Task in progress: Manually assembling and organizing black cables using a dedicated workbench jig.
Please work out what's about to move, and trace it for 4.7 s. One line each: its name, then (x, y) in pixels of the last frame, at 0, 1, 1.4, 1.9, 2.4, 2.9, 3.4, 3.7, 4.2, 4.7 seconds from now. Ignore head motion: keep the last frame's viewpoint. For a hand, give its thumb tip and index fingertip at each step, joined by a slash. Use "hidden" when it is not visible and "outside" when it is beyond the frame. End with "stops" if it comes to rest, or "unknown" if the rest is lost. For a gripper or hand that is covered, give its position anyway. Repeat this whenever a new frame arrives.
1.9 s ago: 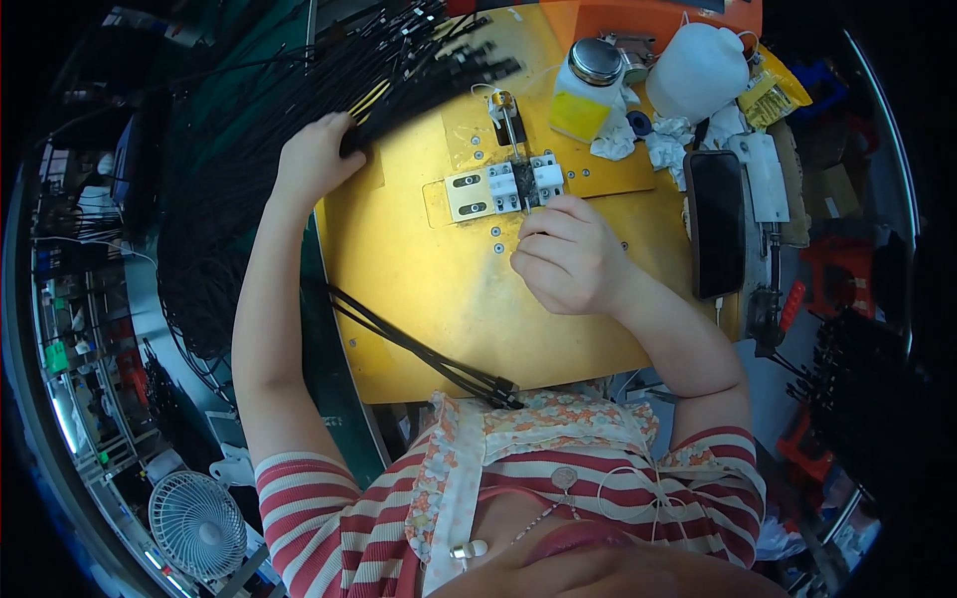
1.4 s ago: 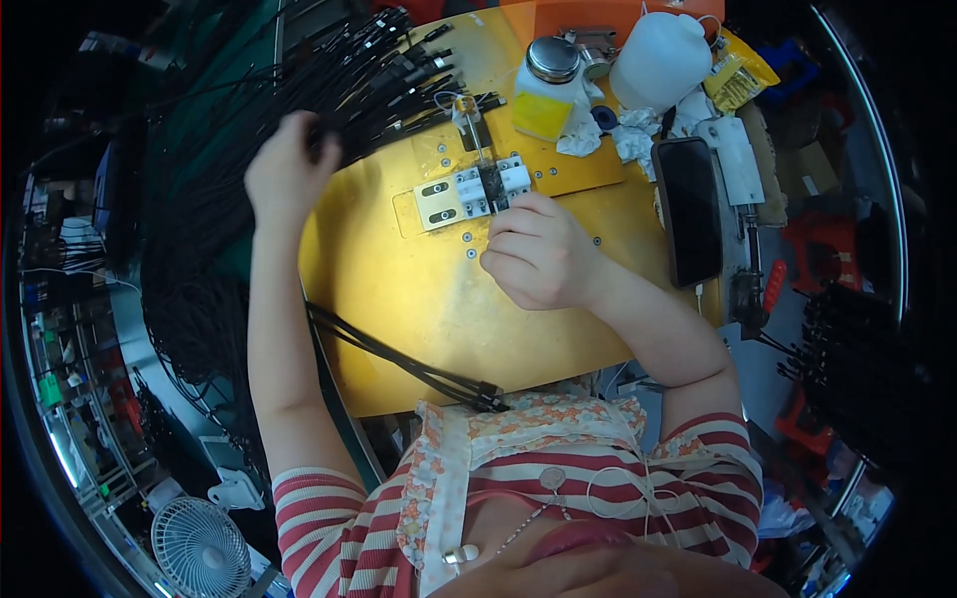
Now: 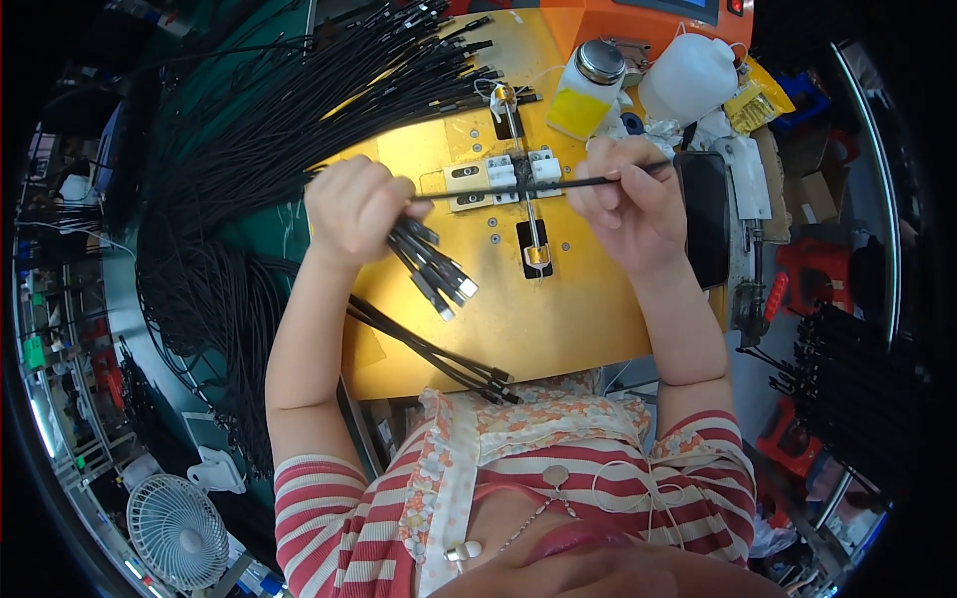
bunch of black cables: (411, 247) (448, 217) (475, 229) (475, 228) (482, 225) (477, 218) (474, 237) (480, 225) stops
single black cable: (493, 190) (471, 171) (393, 139) (396, 137) (397, 131) (393, 134) (434, 146) stops
left hand: (435, 197)/(403, 190) (464, 178)/(444, 174) (471, 203)/(508, 173) (463, 208)/(502, 179) (482, 207)/(504, 178) (456, 209)/(495, 179) (462, 232)/(497, 193) (459, 202)/(503, 174) (459, 206)/(500, 176) (465, 208)/(501, 176)
right hand: (614, 183)/(602, 173) (584, 181)/(584, 157) (542, 183)/(535, 170) (541, 182)/(543, 173) (523, 232)/(512, 219) (549, 212)/(535, 194) (534, 210)/(532, 199) (540, 177)/(540, 167) (550, 185)/(542, 173) (559, 229)/(552, 217)

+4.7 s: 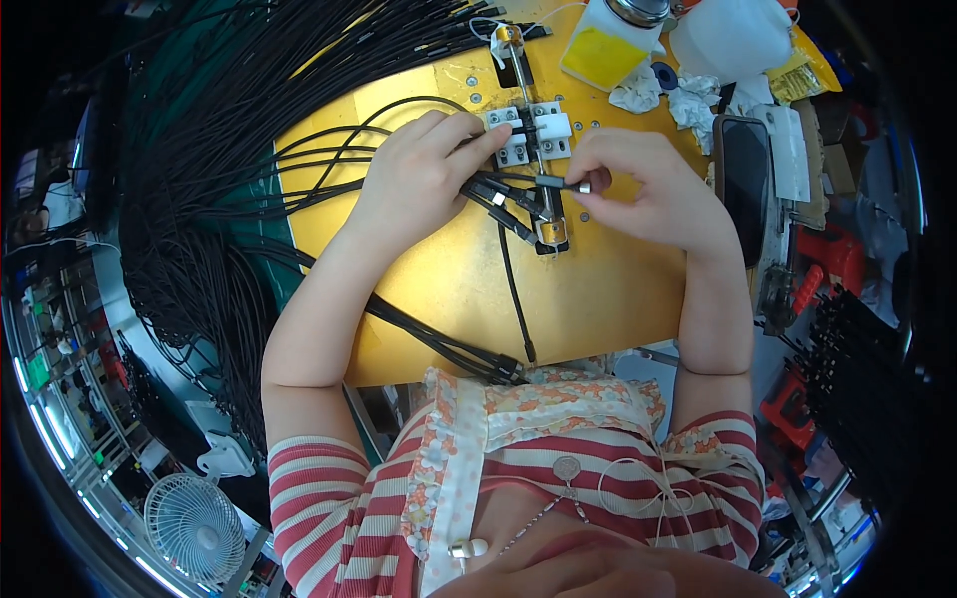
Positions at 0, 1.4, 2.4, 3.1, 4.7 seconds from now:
bunch of black cables: (484, 188) (476, 187) (461, 227) (456, 273) (464, 207)
left hand: (463, 169)/(506, 131) (452, 176)/(507, 132) (440, 214)/(491, 179) (483, 285)/(509, 252) (469, 177)/(501, 138)
right hand: (577, 199)/(569, 184) (561, 179)/(556, 163) (558, 195)/(556, 187) (559, 249)/(554, 245) (548, 182)/(543, 175)

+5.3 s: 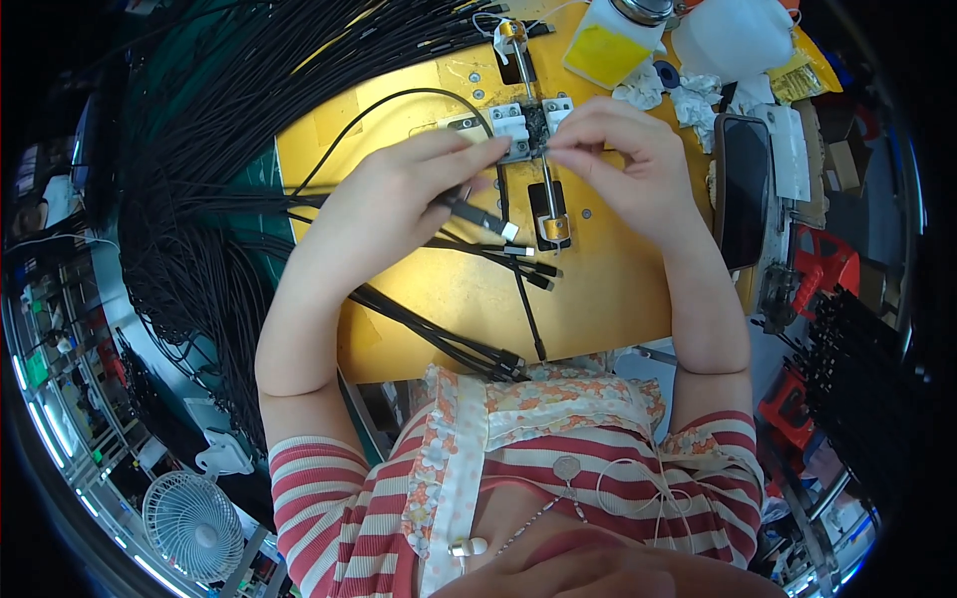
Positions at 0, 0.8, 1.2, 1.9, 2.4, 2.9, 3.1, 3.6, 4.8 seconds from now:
bunch of black cables: (456, 217) (458, 210) (465, 207) (485, 233) (460, 219) (449, 227) (447, 229) (447, 230) (445, 239)
left hand: (465, 192)/(506, 145) (453, 171)/(509, 131) (466, 177)/(502, 133) (481, 228)/(513, 193) (482, 179)/(510, 130) (471, 159)/(509, 128) stops
right hand: (554, 169)/(552, 159) (554, 146)/(550, 136) (576, 163)/(574, 153) (536, 221)/(533, 211) (549, 158)/(549, 147) (558, 133)/(559, 124) (558, 147)/(561, 136) (568, 170)/(560, 158) (559, 130)/(562, 123)

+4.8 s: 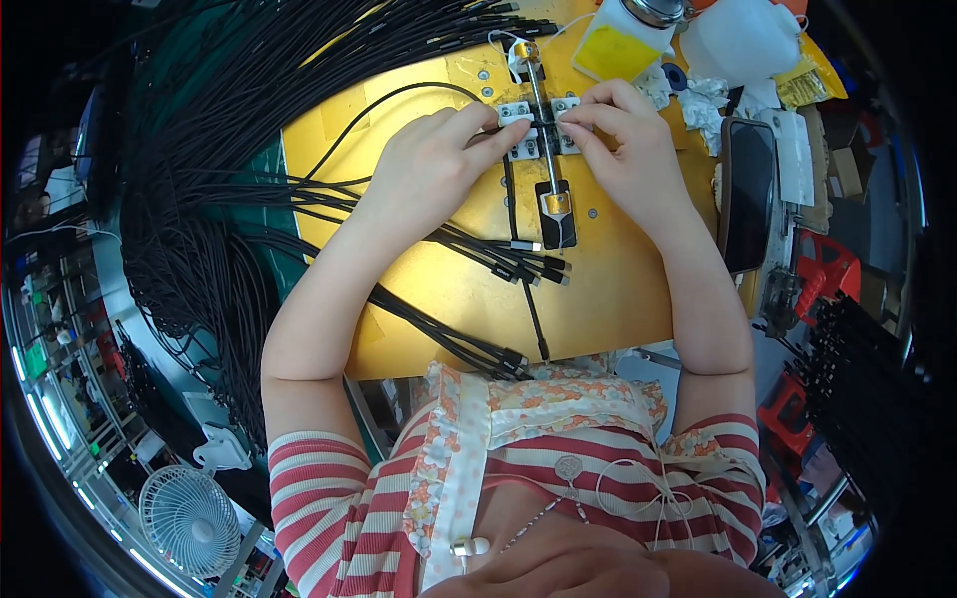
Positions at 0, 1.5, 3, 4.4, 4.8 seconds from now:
bunch of black cables: (452, 235) (440, 290) hidden hidden hidden
single black cable: (431, 84) (479, 297) hidden hidden hidden
bunch of black cables: hidden hidden (265, 28) (493, 179) (498, 178)
left hand: (477, 157)/(518, 128) (413, 362)/(414, 265) (277, 31)/(265, 32) (496, 161)/(529, 125) (481, 165)/(531, 124)

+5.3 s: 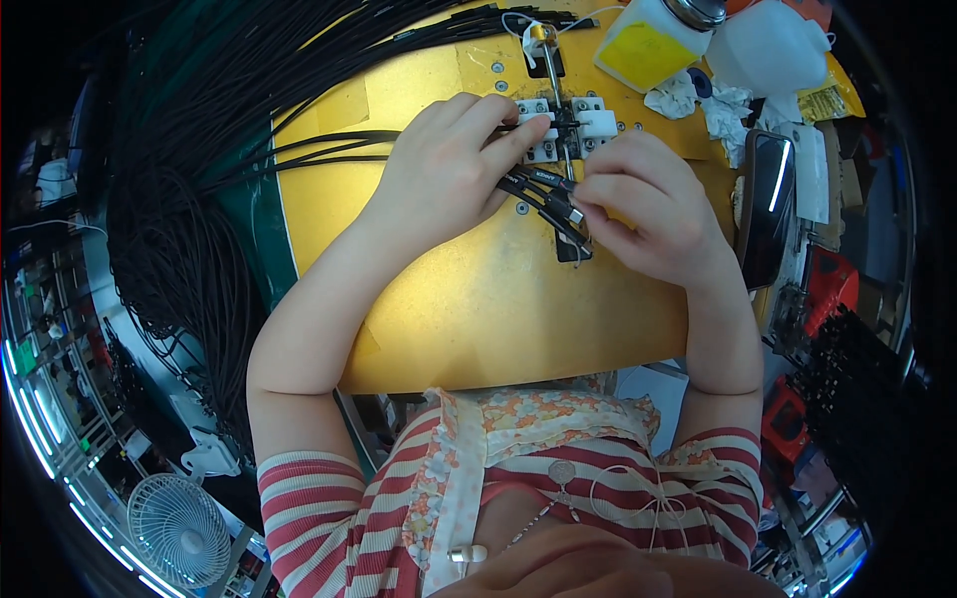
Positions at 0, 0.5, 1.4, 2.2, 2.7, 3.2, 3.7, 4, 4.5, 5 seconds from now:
bunch of black cables: (511, 179) (504, 164) (503, 181) (488, 176) (451, 234) (486, 227) (458, 221) (459, 223) (453, 224) (460, 219)
left hand: (494, 165)/(544, 124) (487, 157)/(533, 121) (483, 167)/(546, 123) (479, 163)/(528, 118) (435, 198)/(487, 153) (520, 218)/(512, 199) (487, 157)/(536, 126) (492, 157)/(538, 127) (485, 162)/(538, 127) (482, 168)/(527, 131)
right hand: (588, 195)/(581, 183) (596, 160)/(593, 148) (597, 147)/(593, 130) (595, 186)/(591, 173) (599, 217)/(599, 203) (582, 207)/(582, 198) (587, 127)/(590, 119) (590, 139)/(594, 127) (574, 232)/(578, 205) (609, 168)/(607, 146)

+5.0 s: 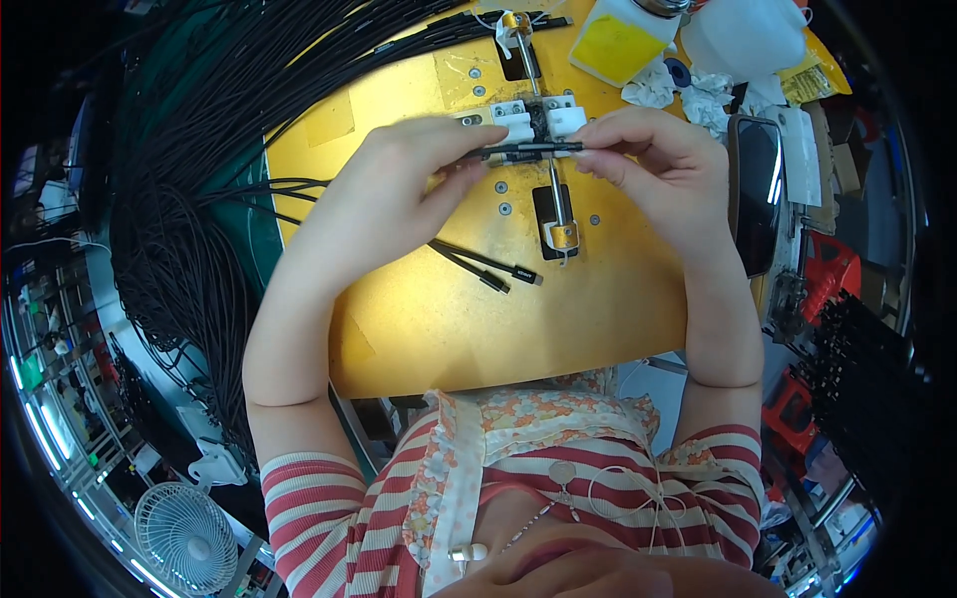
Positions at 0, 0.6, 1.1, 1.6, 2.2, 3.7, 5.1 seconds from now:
bunch of black cables: (437, 221) (438, 229) (432, 234) (420, 236) (384, 328) stops
bunch of black cables: hidden hidden hidden hidden (358, 67) (485, 175) (456, 220)
left hand: (461, 172)/(502, 132) (465, 158)/(515, 126) (468, 155)/(511, 125) (466, 143)/(478, 117) (337, 93)/(331, 66) (475, 158)/(518, 124) (496, 196)/(500, 173)
right hand: (584, 162)/(580, 140) (566, 128)/(569, 119) (572, 141)/(572, 132) (568, 142)/(569, 135) (574, 133)/(577, 129) (566, 122)/(565, 117) (562, 187)/(560, 177)

